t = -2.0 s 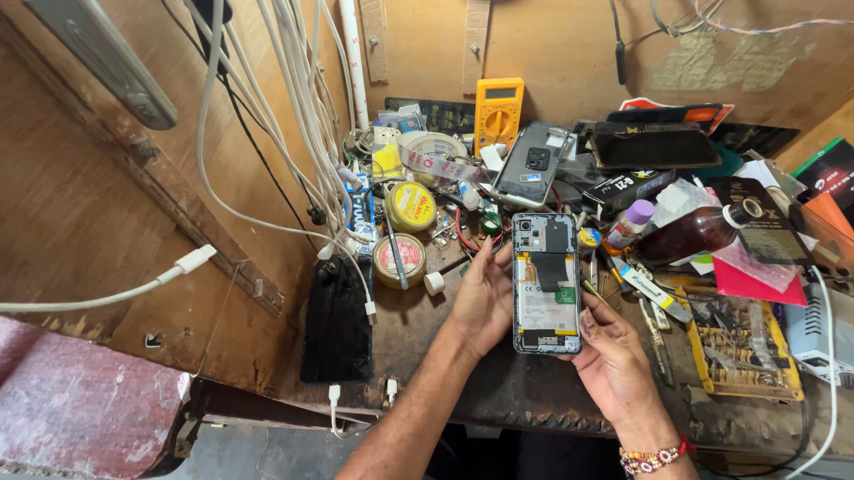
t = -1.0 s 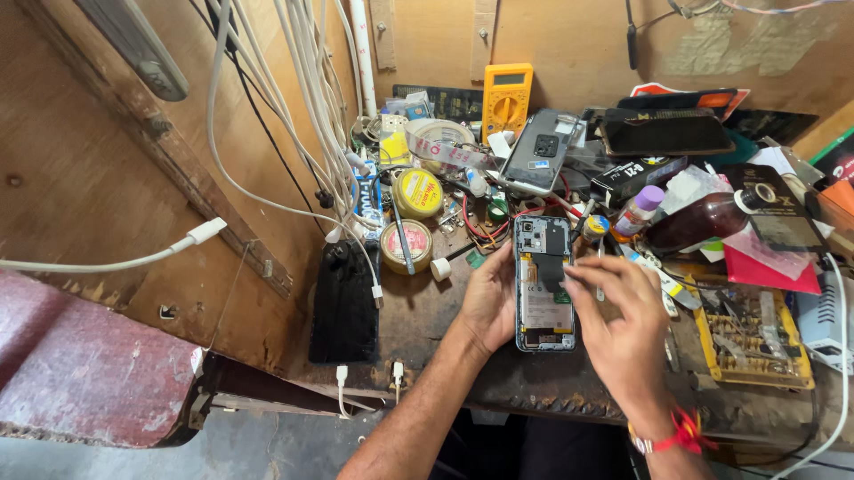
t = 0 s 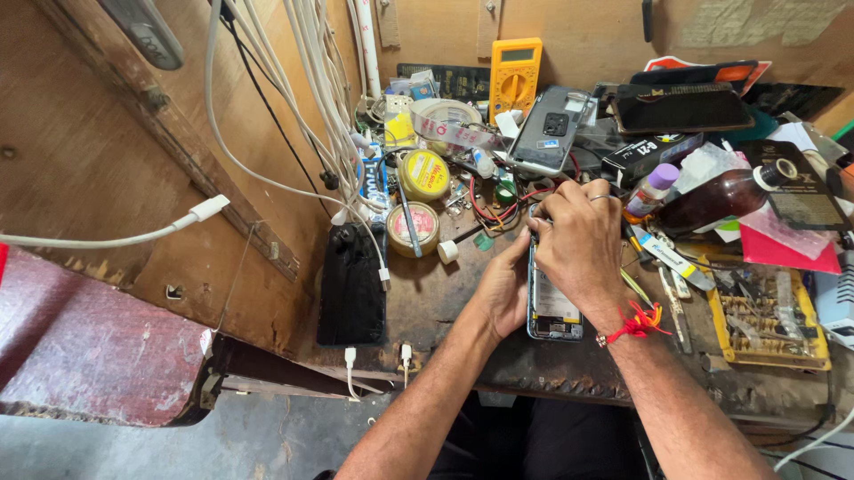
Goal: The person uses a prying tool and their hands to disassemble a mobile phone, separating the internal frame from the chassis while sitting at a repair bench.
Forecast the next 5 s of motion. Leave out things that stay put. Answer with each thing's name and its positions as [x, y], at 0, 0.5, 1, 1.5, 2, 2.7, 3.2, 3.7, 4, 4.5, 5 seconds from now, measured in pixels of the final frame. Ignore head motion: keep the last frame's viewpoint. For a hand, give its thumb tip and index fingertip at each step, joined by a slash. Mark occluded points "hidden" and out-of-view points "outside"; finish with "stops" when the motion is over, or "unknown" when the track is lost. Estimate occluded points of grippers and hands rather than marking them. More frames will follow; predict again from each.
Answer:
opened blue-framed smartphone: [551, 287] [551, 272] [547, 262] [552, 255] [563, 255] [580, 260] [581, 260] [581, 260] [578, 258] [584, 237] [589, 238]
left hand: [524, 229]/[548, 225] [521, 223]/[569, 226] [515, 226]/[553, 223] [552, 261]/[531, 203] [572, 278]/[532, 203] [601, 288]/[549, 198] [619, 294]/[546, 201] [614, 291]/[543, 198] [612, 291]/[539, 195] [599, 293]/[546, 185] [583, 294]/[556, 197]
right hand: [531, 221]/[540, 216] [604, 197]/[605, 213] [534, 333]/[544, 305] [581, 315]/[581, 294] [601, 312]/[603, 292] [604, 245]/[601, 220] [596, 233]/[596, 214] [594, 236]/[593, 207] [595, 233]/[599, 200] [621, 203]/[616, 184] [630, 229]/[620, 198]

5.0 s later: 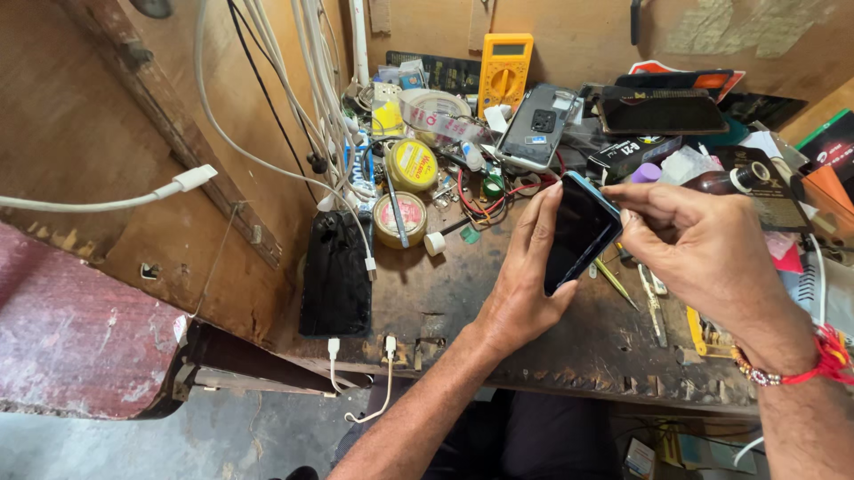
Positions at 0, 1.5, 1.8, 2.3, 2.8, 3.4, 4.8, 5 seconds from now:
opened blue-framed smartphone: [583, 229] [583, 237] [583, 239] [583, 241] [572, 226] [552, 234] [545, 263] [544, 265]
left hand: [574, 286]/[553, 187] [571, 287]/[565, 201] [573, 288]/[562, 202] [574, 288]/[563, 203] [565, 282]/[554, 184] [538, 250]/[547, 183] [523, 211]/[562, 215] [522, 211]/[561, 217]
right hand: [624, 221]/[613, 191] [596, 213]/[584, 182] [593, 215]/[578, 175] [589, 202]/[579, 174] [588, 179]/[558, 163] [623, 207]/[607, 195] [583, 209]/[580, 204] [579, 208]/[578, 207]

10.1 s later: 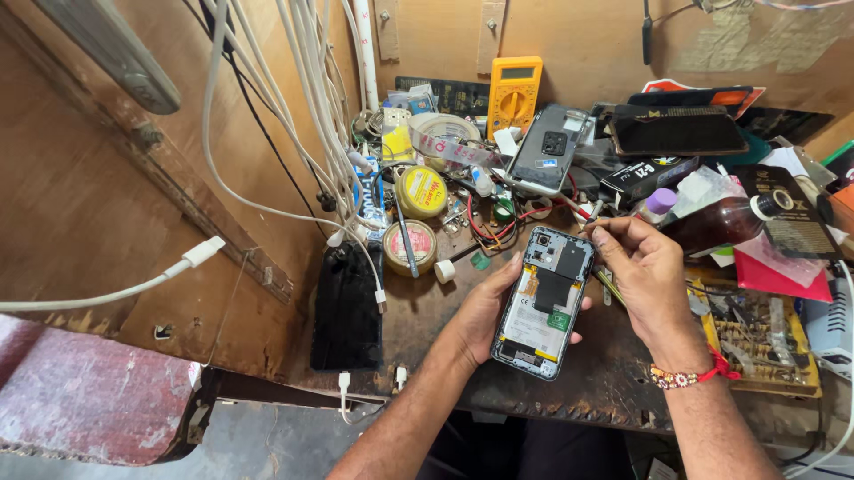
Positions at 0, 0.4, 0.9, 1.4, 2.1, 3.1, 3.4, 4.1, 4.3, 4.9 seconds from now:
left hand: [516, 250]/[566, 252] [515, 250]/[563, 250] [513, 251]/[561, 255] [516, 252]/[567, 261] [515, 250]/[567, 259] [515, 249]/[568, 255] [507, 248]/[559, 253] [492, 246]/[549, 249] [493, 245]/[551, 249] [497, 247]/[553, 255]
right hand: [597, 235]/[590, 227] [596, 238]/[588, 229] [594, 241]/[587, 227] [596, 240]/[587, 225] [605, 239]/[593, 229] [597, 255]/[586, 239] [597, 266]/[588, 253] [569, 299]/[570, 297] [569, 297]/[570, 299] [576, 299]/[576, 299]

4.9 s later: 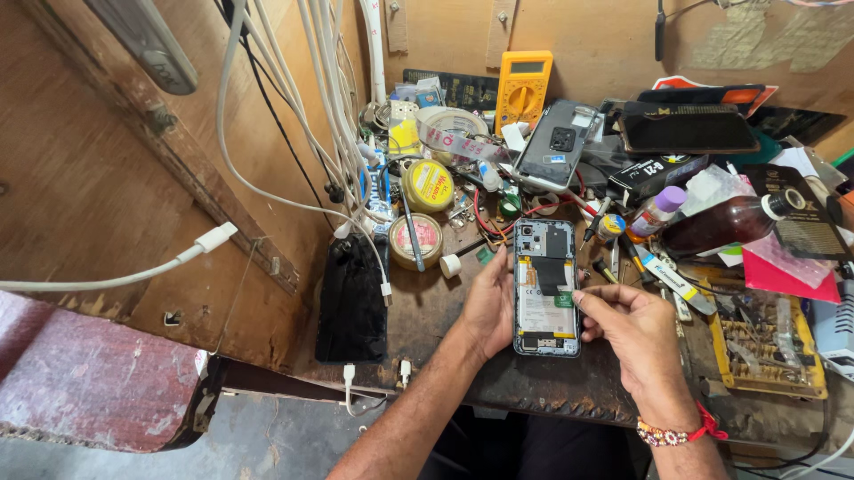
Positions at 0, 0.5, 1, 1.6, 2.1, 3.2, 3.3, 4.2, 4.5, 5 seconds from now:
opened blue-framed smartphone: [546, 287] [548, 288] [548, 286] [549, 288] [561, 280] [560, 243] [552, 236] [561, 248] stops
left hand: [503, 243]/[559, 252] [502, 247]/[541, 252] [506, 247]/[535, 246] [510, 248]/[539, 247] [509, 213]/[549, 216] [591, 260]/[540, 169] [585, 260]/[534, 169] [591, 272]/[543, 183] [592, 278]/[546, 185] [590, 279]/[540, 180]
right hand: [581, 296]/[581, 296] [581, 294]/[583, 286] [580, 295]/[580, 285] [579, 297]/[582, 286] [594, 288]/[600, 279] [628, 280]/[632, 275] [696, 272]/[688, 272] [748, 286]/[746, 286] [762, 308]/[760, 302] [664, 270]/[683, 256]

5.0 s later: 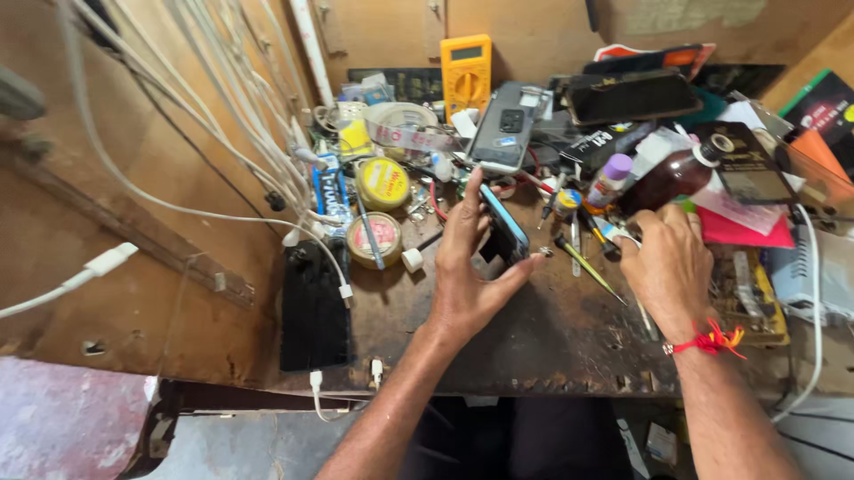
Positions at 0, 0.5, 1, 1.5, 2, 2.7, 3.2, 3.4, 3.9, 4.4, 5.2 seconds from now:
opened blue-framed smartphone: [504, 233] [501, 236] [503, 236] [501, 236] [500, 237] [502, 237] [503, 237] [499, 236] [509, 265] [512, 271] [517, 281]
flat prying tool with metal tips: [617, 236] [617, 235] [577, 224] [554, 223] [547, 224] [551, 223] [552, 225] [556, 235] [541, 231] [530, 232] [527, 234]
left hand: [538, 259]/[473, 169] [536, 258]/[468, 170] [537, 262]/[469, 174] [533, 267]/[466, 178] [531, 266]/[466, 179] [529, 266]/[467, 178] [534, 266]/[468, 177] [532, 266]/[465, 176] [520, 256]/[463, 182] [517, 258]/[466, 193] [515, 266]/[481, 196]
right hand: [618, 240]/[634, 224] [621, 241]/[634, 233] [567, 226]/[562, 199] [532, 219]/[528, 192] [528, 222]/[524, 193] [534, 221]/[533, 194] [535, 224]/[534, 193] [537, 229]/[534, 196] [528, 229]/[521, 199] [510, 220]/[506, 195] [505, 230]/[498, 202]

